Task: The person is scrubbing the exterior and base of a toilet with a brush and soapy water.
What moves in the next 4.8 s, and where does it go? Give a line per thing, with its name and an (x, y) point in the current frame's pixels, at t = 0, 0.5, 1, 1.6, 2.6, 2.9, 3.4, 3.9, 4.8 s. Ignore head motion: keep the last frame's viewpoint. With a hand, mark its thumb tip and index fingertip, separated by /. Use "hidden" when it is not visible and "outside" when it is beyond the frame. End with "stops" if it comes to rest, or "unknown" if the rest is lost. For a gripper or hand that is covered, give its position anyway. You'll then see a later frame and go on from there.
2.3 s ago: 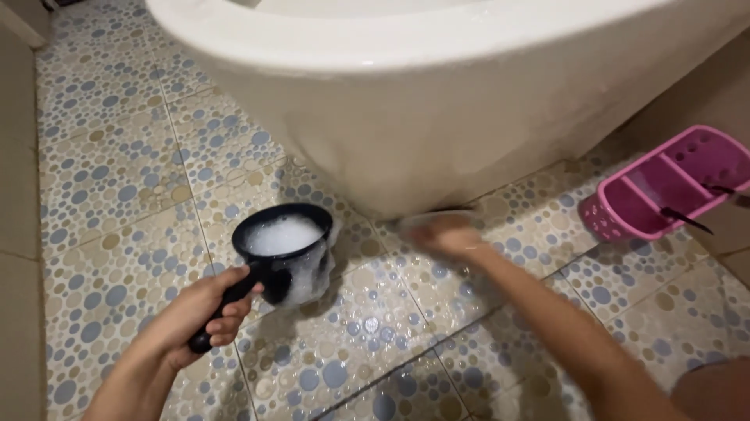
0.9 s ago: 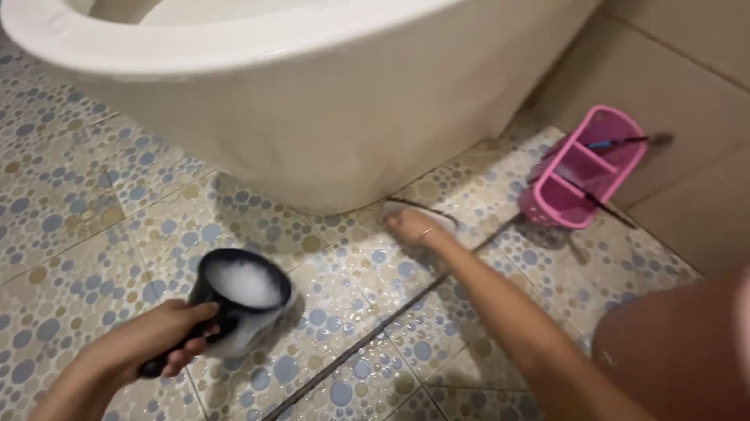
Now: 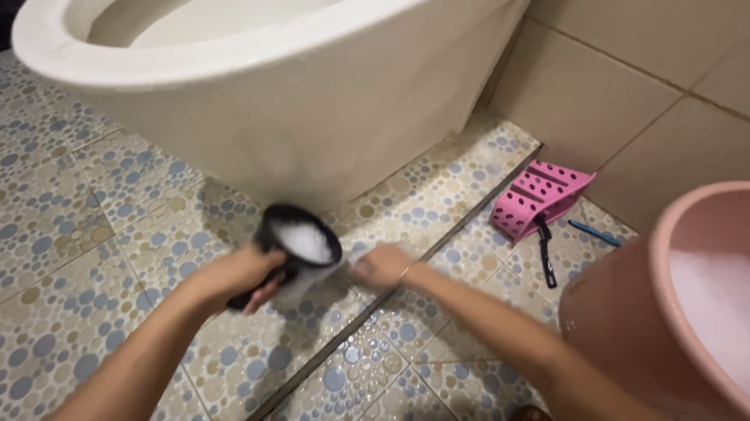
black plastic water dipper: (295, 251) (269, 249) (303, 241) (280, 253) (305, 249) (304, 250) (288, 240) (296, 266) (301, 236)
white hand scrub brush: (368, 274) (464, 199) (446, 205) (461, 199) (383, 268) (435, 213) (398, 255) (486, 223) hidden
pink perforated plastic caddy: (537, 199) (537, 199) (537, 199) (537, 199) (537, 199) (537, 199) (537, 199) (537, 199) (550, 189)
left hand: (283, 257)/(271, 283) (232, 266)/(234, 295) (263, 257)/(264, 286) (244, 271)/(242, 298) (271, 264)/(267, 291) (266, 266)/(262, 294) (240, 258)/(236, 287) (260, 293)/(244, 301) (556, 210)/(548, 204)
right hand: (355, 275)/(363, 274) (459, 169)/(469, 189) (422, 192)/(426, 207) (453, 176)/(464, 179) (370, 263)/(391, 266) (421, 196)/(439, 219) (382, 252)/(401, 256) (461, 196)/(482, 209) unknown

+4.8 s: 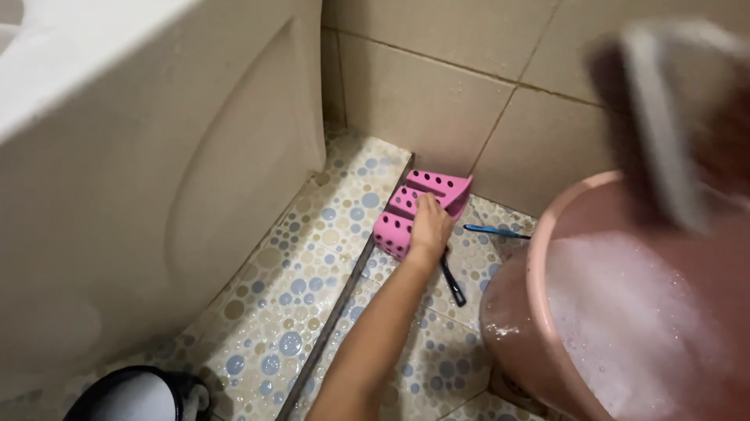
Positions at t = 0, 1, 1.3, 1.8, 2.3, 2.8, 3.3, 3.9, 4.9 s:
white hand scrub brush: hidden (534, 135) (531, 141) (533, 133) (542, 145) (556, 146) (561, 141) (553, 134) (393, 211)
pink perforated plastic caddy: (420, 210) (356, 173) stops
thin black cleaning brush: (451, 278) (451, 278) (426, 267) (457, 233) (386, 103) (406, 124) stops
thin blue cleaning brush: (496, 232) (496, 232) (496, 232) (496, 232) (496, 232) (496, 232) (515, 233) (432, 173) (350, 105)
left hand: (439, 223)/(430, 218) (380, 200)/(374, 190) (445, 288)/(442, 286) (452, 248)/(450, 238) (390, 109)/(378, 95) (469, 213)/(468, 211) (487, 229)/(483, 229) (413, 179)/(403, 180) (317, 299)/(311, 283)

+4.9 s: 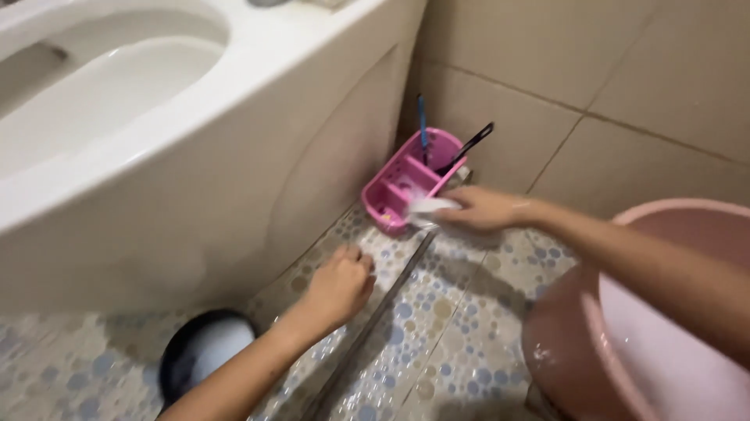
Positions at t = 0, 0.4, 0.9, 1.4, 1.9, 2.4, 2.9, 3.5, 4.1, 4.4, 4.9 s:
black plastic water dipper: (209, 353) (209, 353) (209, 353) (202, 382) (202, 412) outside outside outside (92, 416) outside outside
white hand scrub brush: (445, 218) (389, 249) (397, 251) (403, 264) (391, 261) (292, 353) (293, 345) (340, 321) (328, 301) (272, 389) (346, 321)
left hand: (368, 282)/(365, 267) (213, 386)/(191, 388) outside outside outside outside outside outside outside outside outside
right hand: (442, 218)/(448, 221) (373, 249)/(386, 241) (379, 253)/(393, 245) (383, 261)/(405, 269) (369, 253)/(388, 265) (266, 358)/(297, 356) (279, 334)/(304, 331) (314, 309)/(345, 314) (303, 283)/(330, 293) (251, 382)/(287, 387) (323, 310)/(348, 325)

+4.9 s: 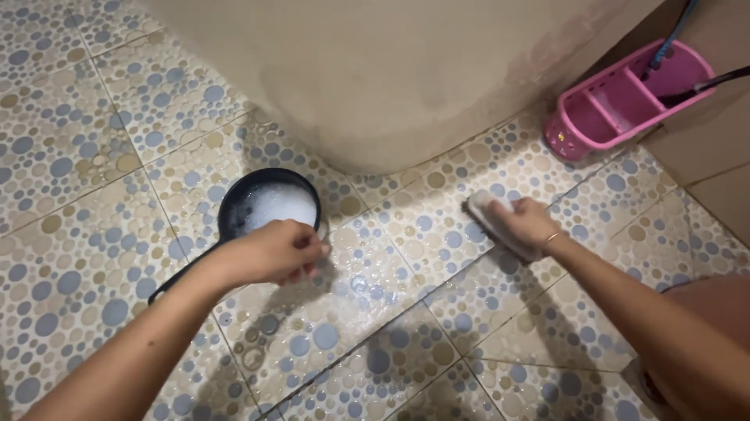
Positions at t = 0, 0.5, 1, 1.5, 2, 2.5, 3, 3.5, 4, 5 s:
white hand scrub brush: (500, 226) (394, 231) (385, 227) (416, 240) (408, 251) (438, 218) (469, 215) (457, 229) (472, 235) (383, 213)
left hand: (325, 246)/(316, 264) (321, 225)/(311, 239) (264, 200)/(252, 218) (313, 197)/(302, 213) (307, 194)/(302, 210) (366, 215)/(348, 227) (376, 219)/(355, 230) (365, 222)/(348, 232) (355, 217)/(339, 228) (364, 214)/(349, 222)
right hand: (484, 207)/(496, 231) (379, 212)/(396, 232) (369, 209)/(392, 226) (413, 232)/(427, 239) (407, 229)/(429, 253) (428, 209)/(447, 230) (463, 205)/(458, 186) (452, 224)/(464, 237) (466, 220)/(460, 213) (372, 200)/(380, 202)

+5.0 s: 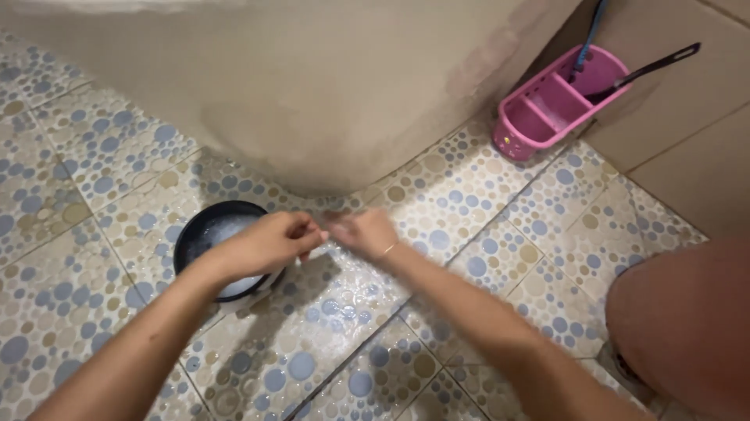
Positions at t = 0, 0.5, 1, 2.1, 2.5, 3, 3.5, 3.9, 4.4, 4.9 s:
black plastic water dipper: (225, 249) (225, 249) (225, 249) (225, 249) (232, 241) (329, 326) (340, 174) (225, 271) (160, 274) (117, 287)
white hand scrub brush: (349, 230) (412, 259) (437, 214) (402, 259) (366, 222) (425, 237) (460, 141) (369, 57) (404, 142) (301, 192)
left hand: (324, 235)/(311, 245) (312, 247)/(305, 260) (230, 217)/(217, 237) (251, 229)/(233, 244) (202, 321)/(181, 309) (270, 342)/(261, 332) (285, 215)/(269, 218) (169, 327)/(139, 330) (118, 334)/(91, 348) (88, 342)/(65, 353)
right hand: (336, 219)/(346, 219) (417, 244)/(422, 254) (423, 201)/(422, 196) (395, 226)/(393, 220) (357, 210)/(359, 204) (415, 216)/(411, 204) (476, 132)/(480, 125) (406, 91)/(392, 105) (380, 166)/(403, 162) (283, 209)/(295, 212)

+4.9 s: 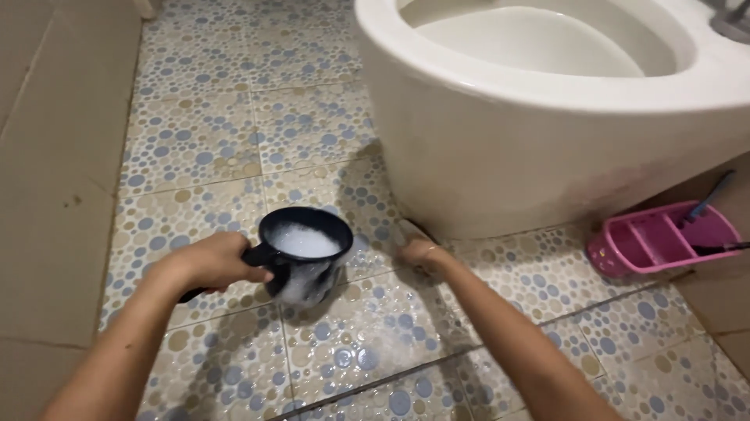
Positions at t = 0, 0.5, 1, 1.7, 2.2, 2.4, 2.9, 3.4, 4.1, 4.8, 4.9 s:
black plastic water dipper: (305, 253) (281, 248) (327, 108) (223, 139) (271, 203) (276, 213) (227, 213) (258, 231) (258, 240) (270, 245) (273, 235)
white hand scrub brush: (414, 242) (459, 248) (450, 213) (482, 137) (527, 135) (459, 113) (423, 241) (486, 146) (447, 195) (454, 153) (416, 166)
left hand: (268, 280)/(247, 280) (261, 248)/(239, 233) (306, 65)/(279, 20) (189, 126)/(134, 92) (249, 192)/(220, 189) (253, 204)/(227, 203) (201, 224)/(167, 216) (231, 235)/(199, 228) (232, 243)/(200, 235) (251, 246)/(220, 238) (250, 241)/(218, 234)
right hand: (395, 249)/(401, 255) (424, 259)/(446, 276) (412, 222)/(435, 235) (428, 148)/(444, 174) (474, 159)/(497, 181) (416, 140)/(441, 169) (397, 252)/(409, 261) (449, 181)/(470, 202) (420, 217)/(439, 231) (421, 181)/(431, 209) (380, 186)/(399, 219)

